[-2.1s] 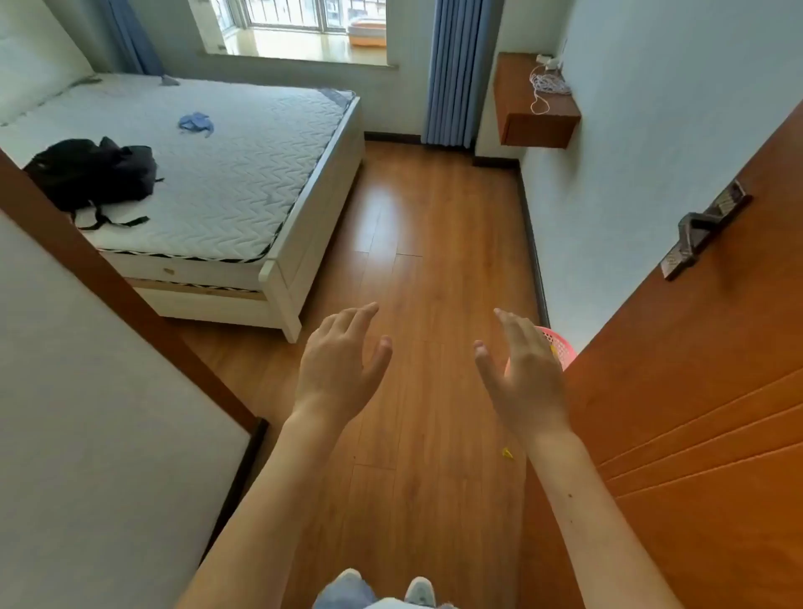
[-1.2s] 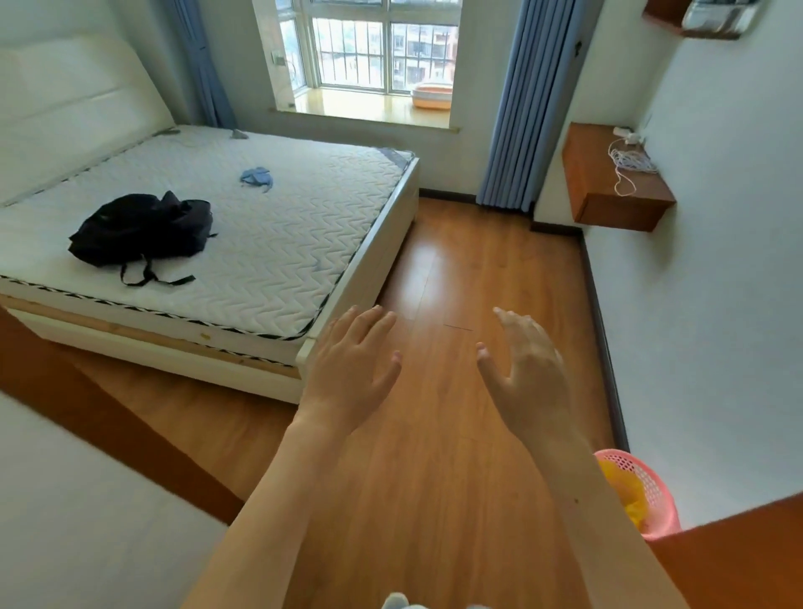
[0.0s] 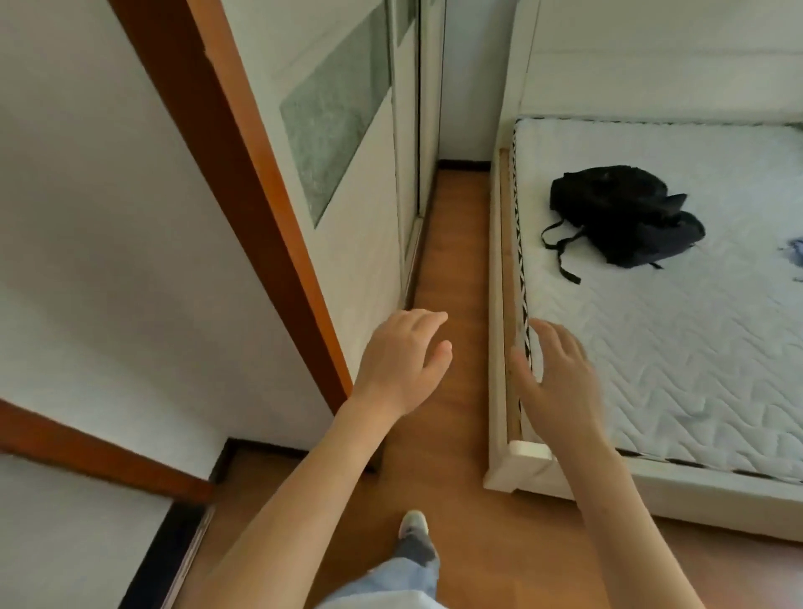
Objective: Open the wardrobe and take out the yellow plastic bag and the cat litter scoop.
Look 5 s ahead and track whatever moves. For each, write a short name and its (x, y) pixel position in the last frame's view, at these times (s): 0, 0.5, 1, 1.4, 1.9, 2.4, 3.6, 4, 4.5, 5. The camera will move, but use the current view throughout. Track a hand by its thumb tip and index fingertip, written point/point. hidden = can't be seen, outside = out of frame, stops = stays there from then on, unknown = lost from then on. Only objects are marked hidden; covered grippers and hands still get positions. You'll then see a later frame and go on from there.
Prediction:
white sliding wardrobe door: (339, 113) (339, 113) (339, 113) (339, 113) (339, 113) (339, 113) (344, 90) (343, 89) (349, 83) (372, 56)
left hand: (447, 339)/(446, 314) (426, 222)/(423, 213) (387, 178)/(374, 175) (381, 214)/(367, 214) (390, 294)/(369, 279) (369, 320)/(347, 319) (360, 275)/(351, 281) (362, 258)/(352, 264) (367, 240)/(358, 250) (378, 226)/(368, 237)
right hand: (517, 349)/(528, 318) (462, 214)/(468, 197) (388, 156)/(378, 139) (370, 191)/(354, 181) (366, 250)/(352, 223) (338, 224)/(319, 228) (313, 199)/(293, 214) (298, 213)/(275, 213) (307, 191)/(285, 189) (334, 152)/(318, 148)

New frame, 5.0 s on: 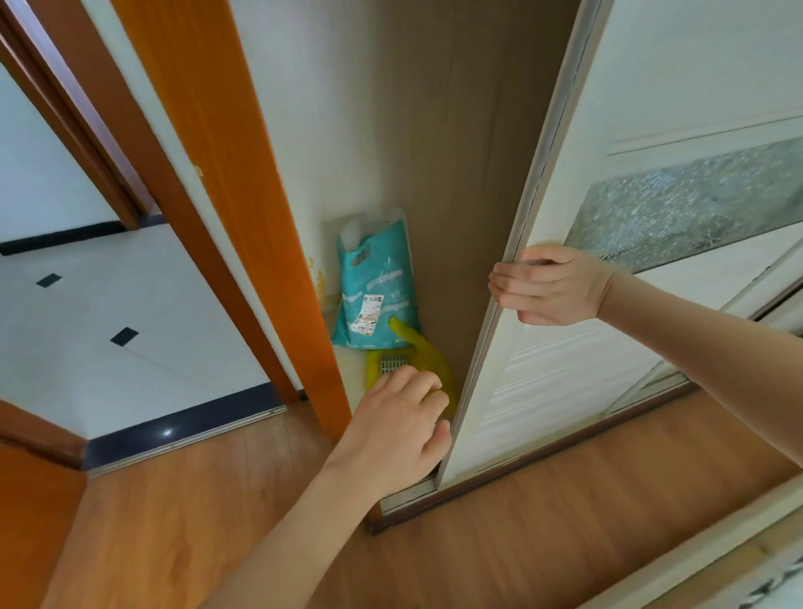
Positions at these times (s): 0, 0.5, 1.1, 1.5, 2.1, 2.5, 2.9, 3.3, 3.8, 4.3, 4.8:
white sliding wardrobe door: (696, 207) (776, 186) outside outside outside outside outside (581, 381) stops
yellow plastic bag: (417, 358) (417, 358) (417, 358) (417, 358) (417, 358) (417, 358) (417, 358) (417, 358) (417, 358) (417, 358) (416, 378)
left hand: (447, 420)/(440, 410) (462, 419)/(457, 413) (497, 377)/(497, 358) (548, 334)/(536, 320) (581, 324)/(564, 313) (589, 316)/(572, 308) (595, 317)/(578, 309) (578, 325)/(559, 314) (472, 335)/(449, 310) (420, 361)/(402, 354) (403, 386)/(390, 384)
right hand: (514, 287)/(499, 271) (567, 275)/(557, 255) (625, 257)/(611, 240) (664, 246)/(646, 232) (721, 228)/(703, 216) (742, 223)/(725, 211) (744, 224)/(735, 211) (683, 235)/(682, 229) (534, 289)/(520, 280) (449, 349)/(451, 327) (424, 361)/(434, 353)

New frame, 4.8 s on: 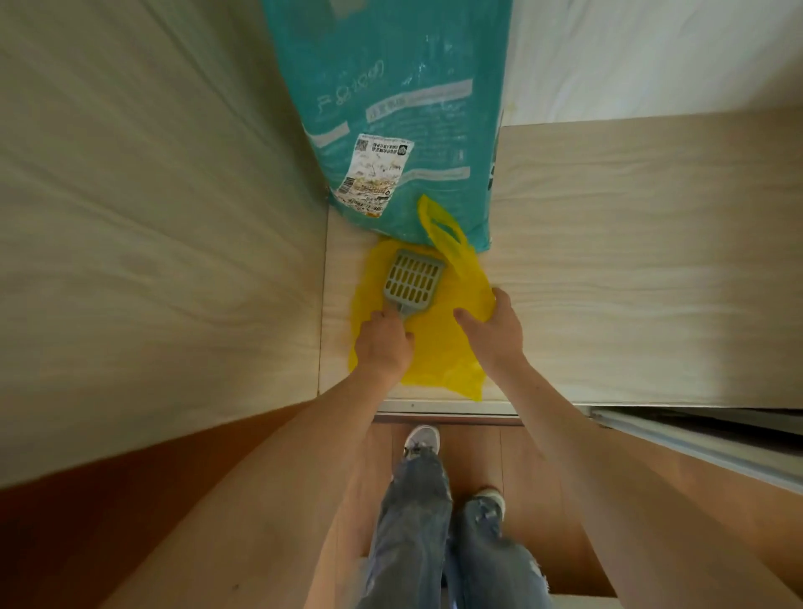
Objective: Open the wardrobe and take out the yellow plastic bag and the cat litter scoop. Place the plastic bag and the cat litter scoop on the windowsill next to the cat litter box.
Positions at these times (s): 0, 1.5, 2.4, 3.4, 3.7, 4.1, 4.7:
yellow plastic bag: (433, 326) (593, 519) hidden hidden hidden hidden hidden
gray-green cat litter scoop: (409, 293) (443, 470) outside hidden hidden hidden hidden
left hand: (408, 329)/(392, 314) outside unknown
right hand: (457, 307)/(487, 289) (643, 448)/(637, 460) outside unknown

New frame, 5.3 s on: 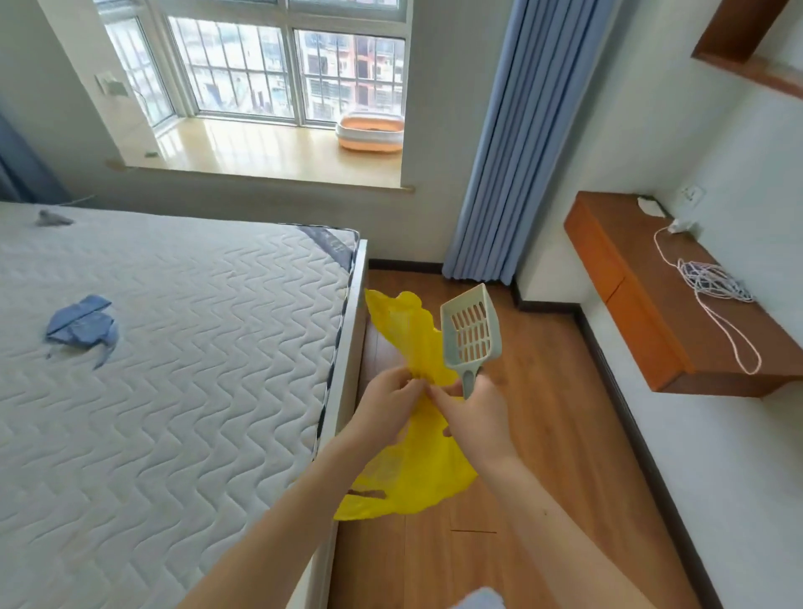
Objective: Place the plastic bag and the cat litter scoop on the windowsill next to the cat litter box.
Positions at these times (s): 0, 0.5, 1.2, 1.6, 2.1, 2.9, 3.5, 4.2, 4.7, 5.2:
yellow plastic bag: (414, 439) (436, 261) (392, 158) (387, 134) (393, 110) (352, 86) (340, 84) (297, 90) (301, 95) (318, 115)
gray-green cat litter scoop: (470, 342) (456, 196) (398, 115) (394, 96) (389, 75) (351, 60) (344, 59) (307, 68) (314, 79) (349, 98)
left hand: (420, 383)/(435, 394) (419, 251)/(412, 254) (389, 154)/(385, 165) (386, 133)/(382, 145) (380, 113)/(382, 118) (347, 90)/(349, 89) (339, 88)/(339, 91) (302, 96)/(305, 100) (309, 99)/(307, 97) (323, 117)/(320, 118)
right hand: (428, 382)/(450, 372) (433, 252)/(444, 245) (389, 157)/(396, 156) (386, 136)/(393, 135) (384, 112)/(388, 111) (349, 92)/(352, 92) (340, 91)/(344, 88) (306, 95)/(309, 92) (311, 101)/(315, 101) (354, 112)/(355, 117)

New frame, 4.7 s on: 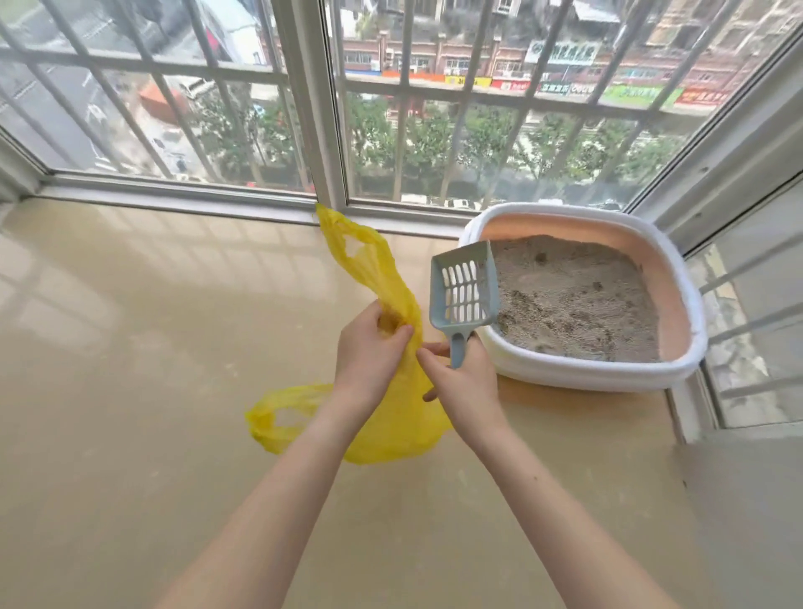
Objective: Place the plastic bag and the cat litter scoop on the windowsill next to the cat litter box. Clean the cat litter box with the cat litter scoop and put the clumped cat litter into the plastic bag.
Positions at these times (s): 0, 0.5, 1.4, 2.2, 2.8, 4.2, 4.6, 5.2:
yellow plastic bag: (395, 402) (399, 419) (440, 359) (400, 346) (266, 418) (162, 427) stops
gray-green cat litter scoop: (462, 301) (572, 310) (567, 331) (442, 307) (220, 396) (176, 433) stops
orange and white cat litter box: (580, 296) (580, 296) (580, 296) (580, 296) (580, 296) (580, 296) (573, 298) (549, 293)
left hand: (407, 324)/(402, 327) (449, 345)/(434, 330) (475, 315)/(441, 287) (396, 321)/(393, 310) (196, 412)/(205, 394) (470, 323)/(450, 307) (483, 296)/(452, 288) (451, 303)/(431, 293)
right hand: (422, 350)/(435, 334) (580, 340)/(578, 353) (601, 332)/(602, 354) (460, 333)/(467, 351) (223, 427)/(233, 430) (500, 355)/(515, 316) (545, 372)/(566, 365) (520, 371)/(550, 363)

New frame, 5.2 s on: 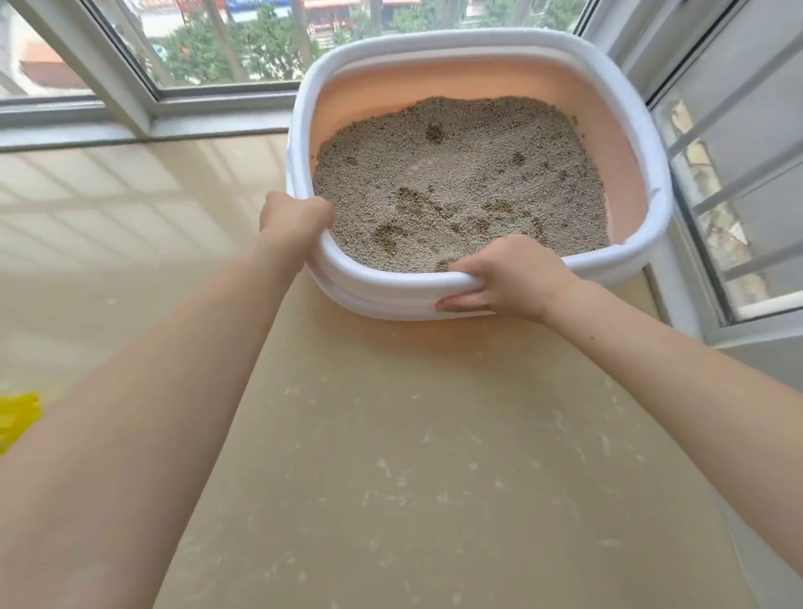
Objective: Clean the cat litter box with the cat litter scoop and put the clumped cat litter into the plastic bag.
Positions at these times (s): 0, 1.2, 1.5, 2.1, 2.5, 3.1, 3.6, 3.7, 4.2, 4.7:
orange and white cat litter box: (474, 176) (287, 202) (250, 225) (191, 304) (191, 370) (231, 389) (224, 382) (217, 392) (216, 401) (216, 401)
left hand: (324, 220)/(299, 212) (129, 278)/(161, 278) (96, 318)/(82, 358) (89, 461)/(97, 495) (191, 556)/(187, 602) (333, 559)/outside (300, 531)/(298, 537) (247, 518)/(241, 547) (117, 564)/(110, 589) outside
right hand: (438, 305)/(482, 283) (225, 357)/(262, 317) (182, 403)/(200, 347) (201, 523)/(210, 478) (312, 592)/(301, 543) (415, 537)/(390, 474) (381, 574)/(353, 508) outside/(316, 553) outside/(155, 594) outside

